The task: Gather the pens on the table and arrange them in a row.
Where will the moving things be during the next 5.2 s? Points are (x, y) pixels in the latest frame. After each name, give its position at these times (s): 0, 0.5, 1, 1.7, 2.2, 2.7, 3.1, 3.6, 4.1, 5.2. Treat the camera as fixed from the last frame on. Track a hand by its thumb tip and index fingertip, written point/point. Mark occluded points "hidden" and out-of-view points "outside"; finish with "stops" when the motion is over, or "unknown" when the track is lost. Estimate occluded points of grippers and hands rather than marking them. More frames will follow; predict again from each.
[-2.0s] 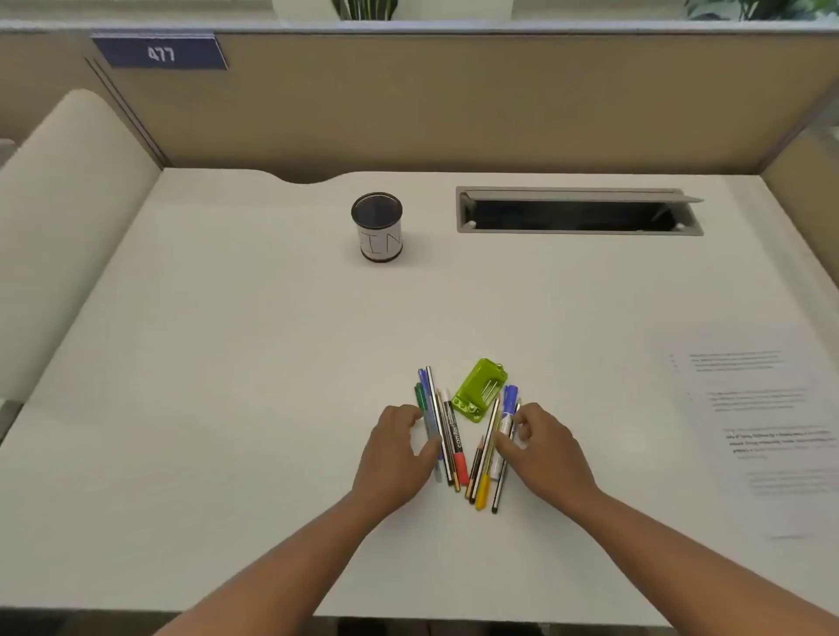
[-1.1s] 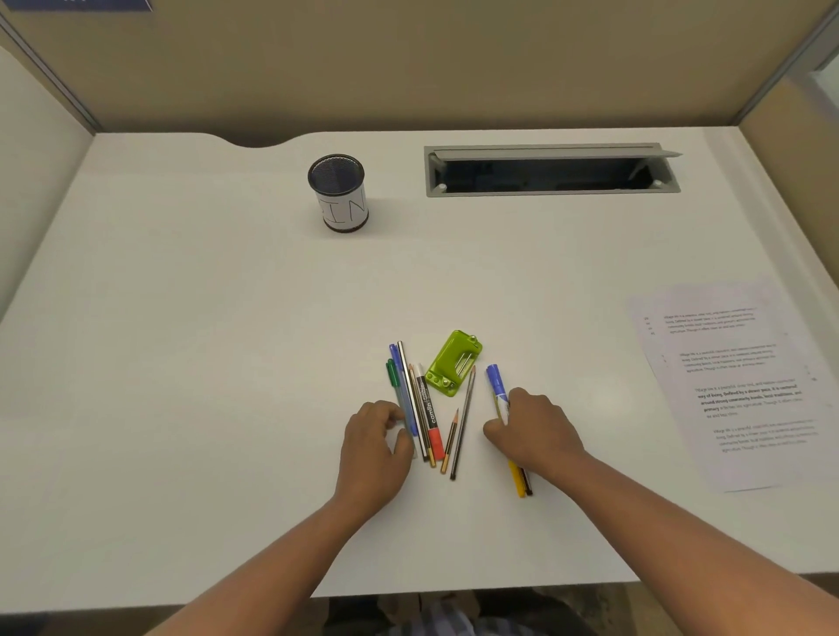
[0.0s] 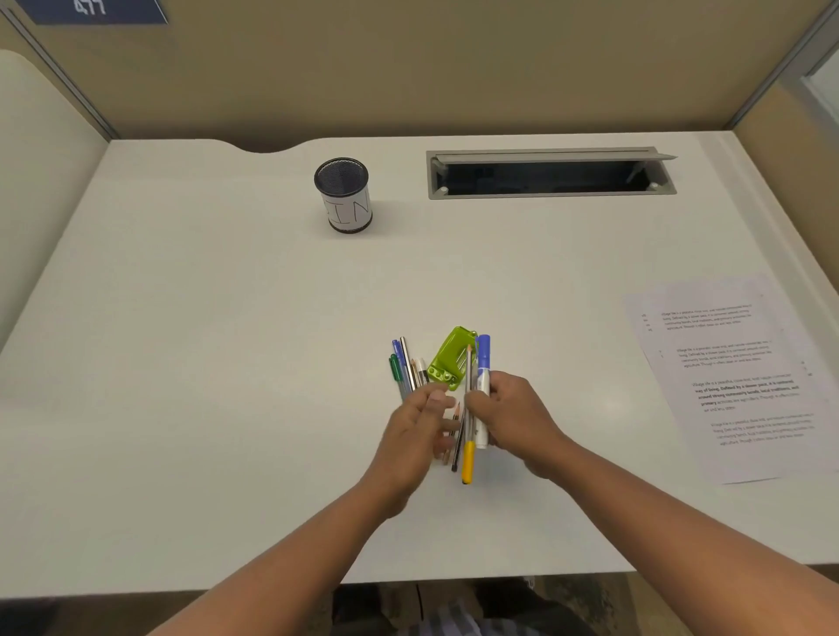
bunch of pens and pencils: (452, 407) (423, 415) (410, 428) (409, 426) (409, 428) (394, 426) (386, 423) (369, 424) (362, 429) (359, 435)
left hand: (441, 392)/(456, 389) (425, 394)/(445, 391) (401, 404)/(407, 410) (397, 409)/(403, 415) (401, 405)/(406, 414) (389, 389)/(419, 406) (378, 405)/(376, 416) (356, 406)/(358, 421) (345, 407)/(348, 420) (340, 413)/(348, 415)
right hand: (468, 399)/(468, 404) (419, 429)/(410, 413) (458, 403)/(484, 417) (474, 426)/(492, 426) (476, 442)/(494, 439) (390, 440)/(407, 449) (410, 407)/(439, 411) (393, 408)/(415, 403) (390, 418)/(408, 400) (388, 428)/(397, 421)

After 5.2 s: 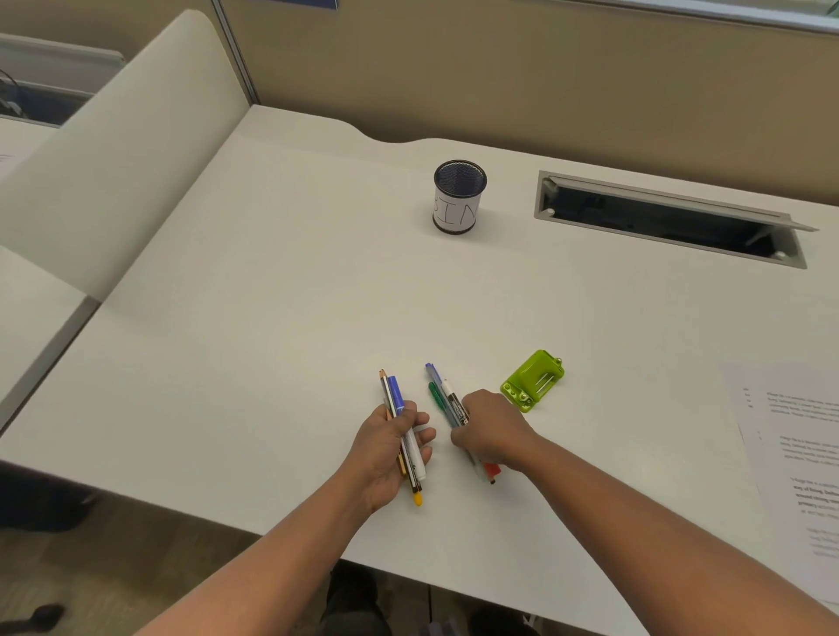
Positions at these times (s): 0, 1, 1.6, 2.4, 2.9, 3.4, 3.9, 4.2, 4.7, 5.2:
bunch of pens and pencils: (425, 430) (363, 403) (278, 309) (268, 342) (266, 344) (263, 342) (257, 343) (258, 347) (254, 341) (236, 335)
left hand: (414, 404)/(418, 408) (355, 355)/(374, 373) (255, 312)/(231, 302) (239, 325)/(207, 298) (238, 325)/(203, 297) (240, 324)/(198, 288) (245, 343)/(202, 320) (245, 342)/(189, 301) (234, 327)/(192, 303) (248, 329)/(211, 290)
right hand: (454, 432)/(465, 427) (368, 384)/(362, 381) (268, 319)/(219, 269) (240, 322)/(224, 292) (242, 286)/(232, 289) (241, 289)/(236, 287) (253, 326)/(242, 320) (251, 331)/(233, 309) (241, 321)/(216, 281) (265, 334)/(245, 277)

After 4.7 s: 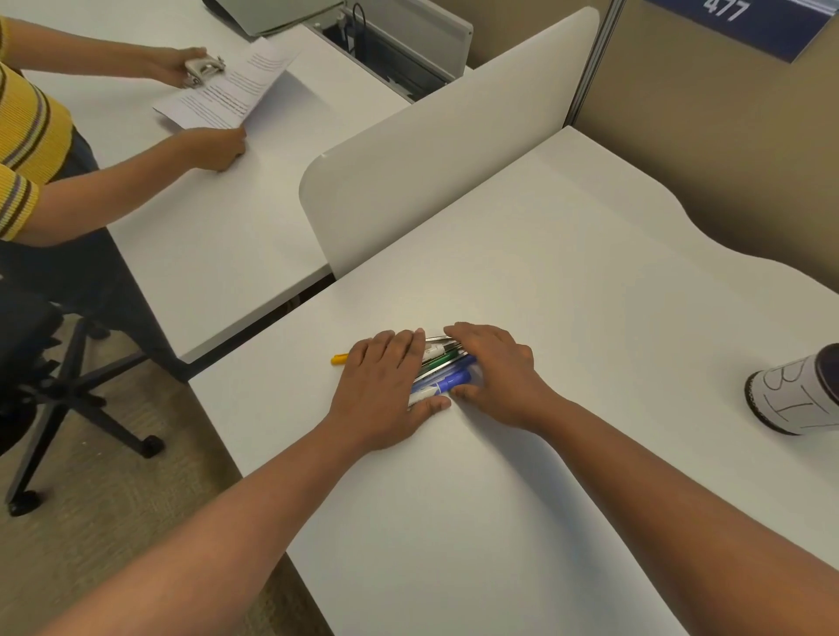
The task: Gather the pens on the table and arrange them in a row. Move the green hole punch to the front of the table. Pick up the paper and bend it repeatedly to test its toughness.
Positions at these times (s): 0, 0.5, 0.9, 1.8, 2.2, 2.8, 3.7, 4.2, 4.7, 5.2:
bunch of pens and pencils: (425, 367) (416, 357) (392, 330) stops
left hand: (445, 394)/(415, 335) (464, 416)/(447, 343) (601, 516)/(612, 446) outside outside outside outside outside outside outside
right hand: (451, 385)/(450, 326) (477, 431)/(492, 353) (643, 552)/(675, 483) outside outside outside outside outside outside outside

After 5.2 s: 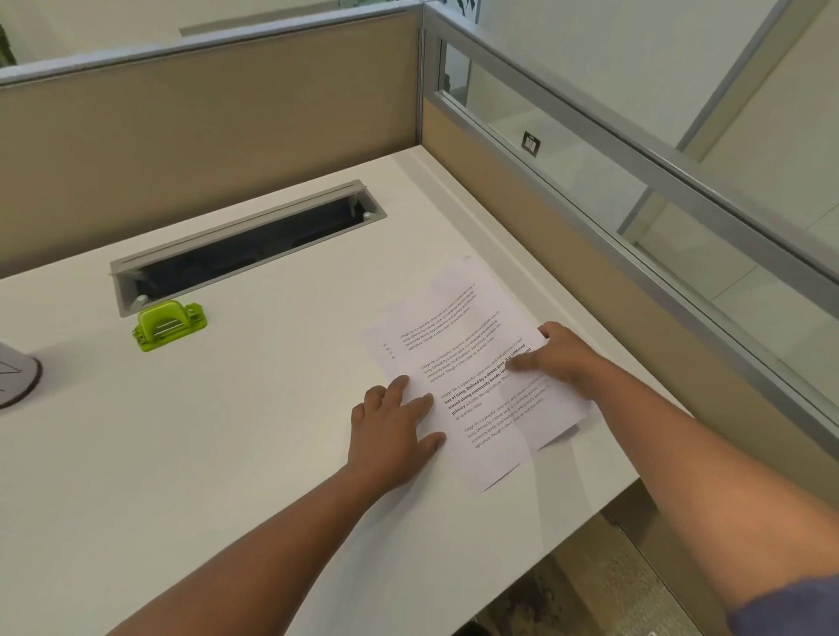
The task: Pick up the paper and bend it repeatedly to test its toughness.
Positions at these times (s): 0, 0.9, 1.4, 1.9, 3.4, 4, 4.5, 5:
printed paper sheets: (480, 371) (436, 355) (249, 374) (157, 387) (183, 422) (194, 428) (104, 412) (165, 403)
left hand: (440, 435)/(428, 398) (364, 387)/(319, 369) (82, 449)/(91, 417) outside outside outside outside outside
right hand: (509, 365)/(528, 344) (478, 369)/(472, 347) (252, 410)/(252, 379) (117, 440)/(96, 414) (146, 488)/(145, 493) (168, 486)/(123, 496) (136, 500)/(140, 473) (150, 483)/(142, 448)

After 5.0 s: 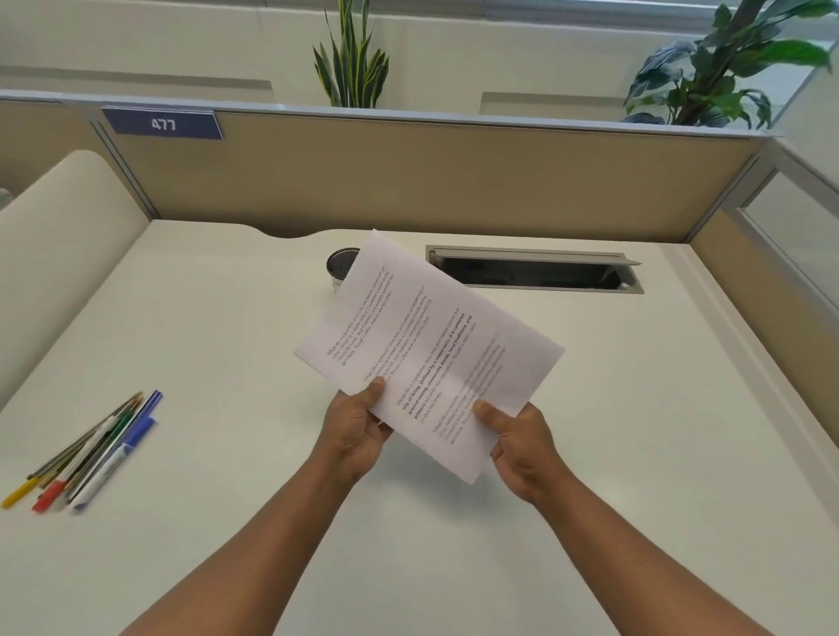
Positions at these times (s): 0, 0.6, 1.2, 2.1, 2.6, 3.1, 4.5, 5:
printed paper sheets: (427, 357) (441, 375) (445, 368) (448, 374) (435, 352) (458, 337) (452, 364) (450, 368)
left hand: (379, 381)/(371, 364) (364, 378)/(370, 359) (371, 398)/(375, 385) (373, 393)/(380, 382) (374, 396)/(376, 378) (398, 406)/(385, 390) (393, 387)/(404, 378) (395, 388)/(406, 382)
right hand: (479, 407)/(479, 381) (511, 399)/(506, 380) (505, 415)/(505, 401) (509, 421)/(508, 404) (509, 401)/(513, 396) (488, 387)/(484, 374) (492, 404)/(474, 389) (492, 410)/(476, 394)

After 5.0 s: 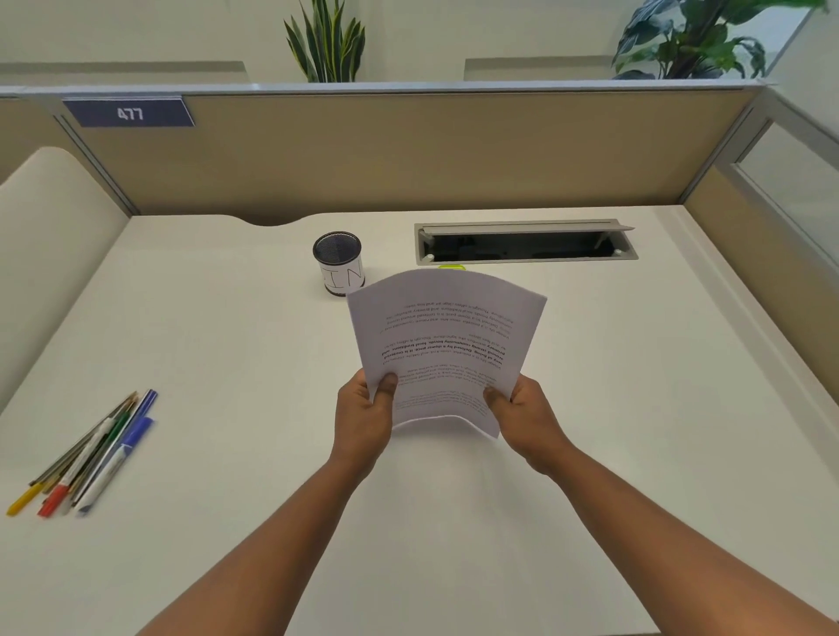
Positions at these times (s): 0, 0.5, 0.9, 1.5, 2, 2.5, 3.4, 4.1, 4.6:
printed paper sheets: (443, 348) (399, 334) (410, 349) (455, 345) (441, 347) (438, 341) (441, 339) (441, 341) (425, 347)
left hand: (389, 371)/(399, 364) (375, 370)/(373, 358) (389, 385)/(386, 370) (350, 353)/(296, 315) (364, 362)/(372, 349) (381, 385)/(390, 369) (372, 383)/(381, 369) (371, 381)/(384, 373) (345, 370)/(357, 361)
right hand: (488, 386)/(471, 371) (478, 398)/(478, 383) (466, 399)/(465, 378) (527, 375)/(518, 356) (520, 373)/(510, 360) (497, 399)/(491, 401) (503, 399)/(501, 387) (503, 399)/(495, 386) (519, 375)/(525, 370)

